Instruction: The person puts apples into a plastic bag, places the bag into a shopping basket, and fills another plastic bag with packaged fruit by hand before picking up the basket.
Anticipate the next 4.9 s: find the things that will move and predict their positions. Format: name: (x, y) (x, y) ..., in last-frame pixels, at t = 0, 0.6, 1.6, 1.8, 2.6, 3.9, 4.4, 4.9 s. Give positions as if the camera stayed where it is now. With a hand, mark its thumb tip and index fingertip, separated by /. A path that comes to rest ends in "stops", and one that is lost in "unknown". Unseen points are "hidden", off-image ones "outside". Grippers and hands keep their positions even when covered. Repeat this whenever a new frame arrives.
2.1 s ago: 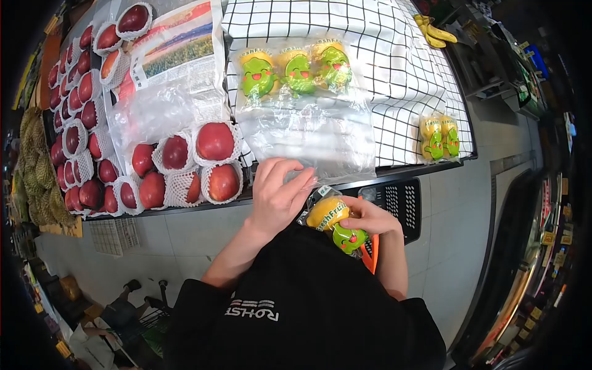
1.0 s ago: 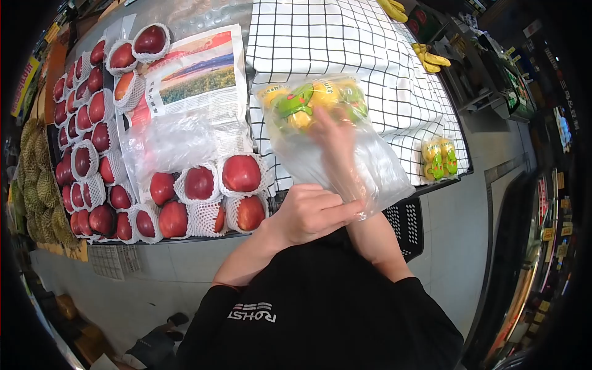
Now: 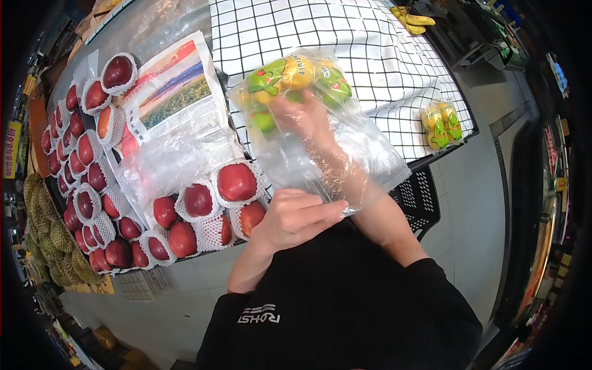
clear plastic bag of fruit packs: (314, 134) (317, 139) (300, 109) (315, 89) (372, 174) (348, 158) (351, 146) (340, 146)
yellow and green FreshFruit pack: (280, 78) (290, 83) (302, 73) hidden hidden hidden hidden hidden
left hand: (339, 217)/(344, 205) (308, 210)/(302, 181) (240, 119)/(231, 103) (217, 87)/(219, 67) (302, 117)/(311, 79) (289, 146)/(292, 140) (352, 158)/(358, 141) (351, 153)/(348, 153)
right hand: (280, 98)/(289, 91) (390, 175)/(387, 177) (373, 64)/(357, 71) (399, 37)/(389, 38) (445, 111)/(440, 117) (416, 123)/(412, 114) (399, 119)/(386, 108) (381, 131)/(381, 108)

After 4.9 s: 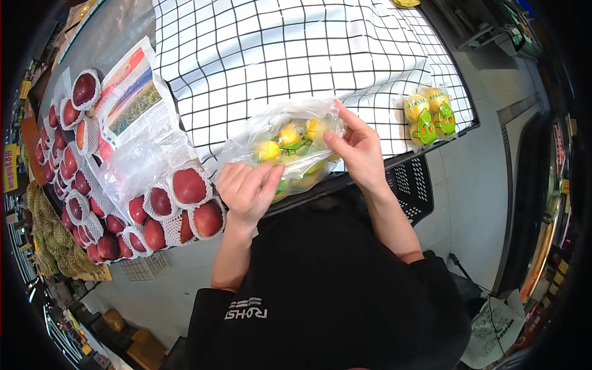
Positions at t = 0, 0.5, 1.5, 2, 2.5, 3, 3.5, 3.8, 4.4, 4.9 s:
clear plastic bag of fruit packs: (285, 148) (282, 147) (274, 140) (274, 140) (274, 140) (274, 140) (274, 140) (274, 140) (274, 140) (274, 155)
yellow and green FreshFruit pack: (420, 118) (420, 118) (396, 125) (392, 136) (367, 165) (337, 176) (319, 182) (312, 184) (286, 132) (272, 131)
left hand: (279, 165)/(271, 168) (260, 142)/(259, 146) (386, 150)/(374, 131) (391, 143)/(365, 117) (370, 168)/(345, 133) (304, 197)/(288, 151) (295, 210)/(280, 167) (300, 217)/(268, 161) (252, 174)/(231, 134) (259, 185)/(252, 178)
right hand: (326, 135)/(331, 103) (326, 135)/(323, 111) (402, 129)/(414, 114) (404, 134)/(395, 120) (396, 156)/(379, 131) (364, 203)/(375, 129) (352, 201)/(367, 133) (344, 210)/(349, 151) (300, 164)/(317, 84) (284, 142)/(281, 81)

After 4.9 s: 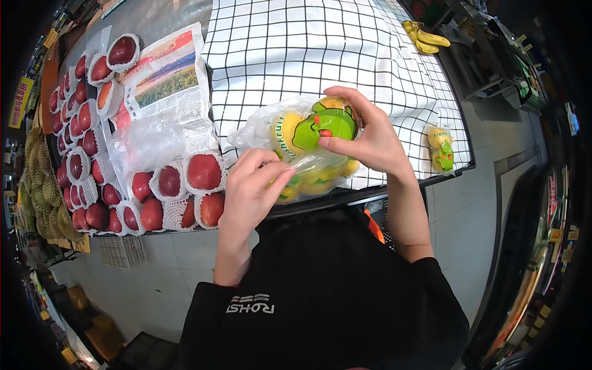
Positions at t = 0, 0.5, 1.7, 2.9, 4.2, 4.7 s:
clear plastic bag of fruit packs: (296, 159) (292, 163) (309, 149) (315, 151) (300, 130) (300, 130)
yellow and green FreshFruit pack: (313, 129) (296, 136) (320, 135) (301, 136) stops
yellow and green FreshFruit pack: (441, 149) (441, 149) (441, 149) (429, 149) (314, 179) (306, 163)
left hand: (290, 174)/(285, 167) (280, 170)/(276, 163) (296, 143)/(299, 133) (273, 149)/(275, 127) (282, 206)/(272, 156) (267, 184)/(264, 149)
right hand: (324, 138)/(331, 90) (301, 135)/(295, 117) (349, 126)/(346, 113) (437, 150)/(430, 143) (345, 184)/(338, 147) (360, 139)/(332, 134)

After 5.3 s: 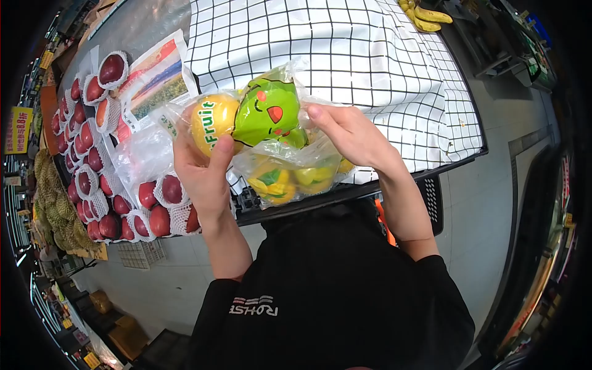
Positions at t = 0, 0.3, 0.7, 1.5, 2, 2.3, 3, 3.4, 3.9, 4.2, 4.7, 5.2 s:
clear plastic bag of fruit packs: (298, 165) (290, 166) (303, 159) (301, 156) (290, 161) (276, 153) (281, 151) (280, 144) (277, 148) (276, 138) (304, 136) (306, 141)
yellow and green FreshFruit pack: (289, 138) (289, 138) hidden hidden hidden (255, 150) (256, 150) (254, 149) (270, 146) (271, 145) (287, 145) (286, 146)
yellow and green FreshFruit pack: (245, 118) (290, 103) (286, 121) (296, 128) (288, 137) (285, 144) (289, 148) (291, 147) (286, 151) (279, 152) (315, 131) (322, 127)
left hand: (228, 133)/(200, 103) (285, 113)/(263, 85) (270, 126)/(258, 110) (280, 120)/(273, 124) (286, 123)/(276, 138) (224, 126)/(223, 117) (257, 134)/(233, 109) (201, 114)/(186, 101) (255, 132)/(253, 119) (237, 111)/(251, 109) (258, 112)/(266, 109) (257, 117)/(264, 108)
right hand: (310, 108)/(301, 116) (320, 160)/(324, 157) (341, 133)/(355, 117) (340, 100)/(336, 102) (295, 152)/(289, 106) (298, 162)/(290, 117) (300, 107)/(308, 111) (328, 106)/(341, 72) (319, 103)/(318, 103) (341, 83)/(348, 90) (352, 91)/(355, 93) (351, 109)/(347, 110)

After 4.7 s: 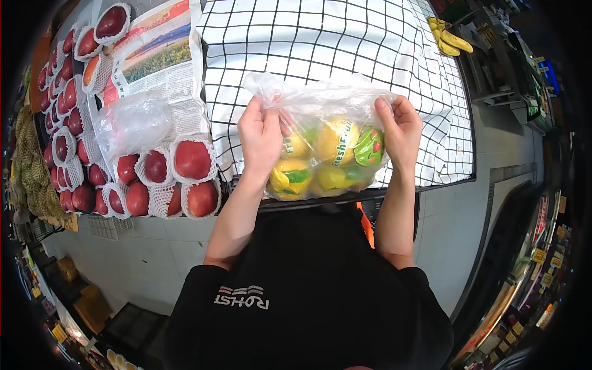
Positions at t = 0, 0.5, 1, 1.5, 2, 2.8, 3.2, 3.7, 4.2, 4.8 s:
clear plastic bag of fruit packs: (324, 139) (318, 142) (317, 141) (319, 136) (323, 134) (327, 141) (322, 142) (322, 141) (326, 142) (333, 150)
yellow and green FreshFruit pack: (350, 143) (346, 133) (344, 122) (343, 121) (343, 119) (337, 121) (338, 121) (346, 120) (343, 111) (340, 110)
black shopping basket with orange handle: (370, 220) (370, 220) (370, 220) (370, 220) (370, 220) (370, 220) (370, 220) (376, 227) (394, 227) (404, 236)
left hand: (275, 101)/(284, 99) (272, 106)/(281, 97) (271, 100)/(278, 97) (283, 172)/(257, 146) (297, 187)/(269, 154) (294, 193)/(269, 153) (294, 193)/(273, 154) (295, 191)/(277, 158) (291, 185)/(280, 161) (291, 185)/(273, 161)
right hand: (377, 101)/(379, 104) (371, 119)/(366, 118) (376, 111)/(370, 112) (378, 115)/(373, 114) (379, 117)/(373, 117) (378, 153)/(383, 138) (367, 217)/(379, 211) (363, 237)/(373, 234) (363, 257)/(367, 258) (367, 258)/(370, 258)

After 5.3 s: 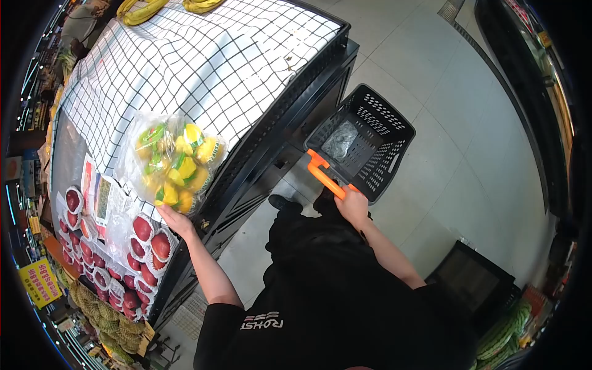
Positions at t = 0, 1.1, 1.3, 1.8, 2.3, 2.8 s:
black shopping basket with orange handle: (361, 142) (389, 115) (391, 99) (395, 72) (400, 55) (402, 30)
left hand: (162, 205)/(156, 198) (363, 146)/(352, 149) (375, 134)/(363, 139) (391, 110)/(380, 116) (404, 90)/(394, 97) (414, 63)/(409, 70)
right hand: (337, 196)/(344, 194) (360, 163)/(371, 167) (385, 137)/(387, 148) (406, 115)/(409, 125) (417, 92)/(418, 101) (423, 58)/(424, 62)

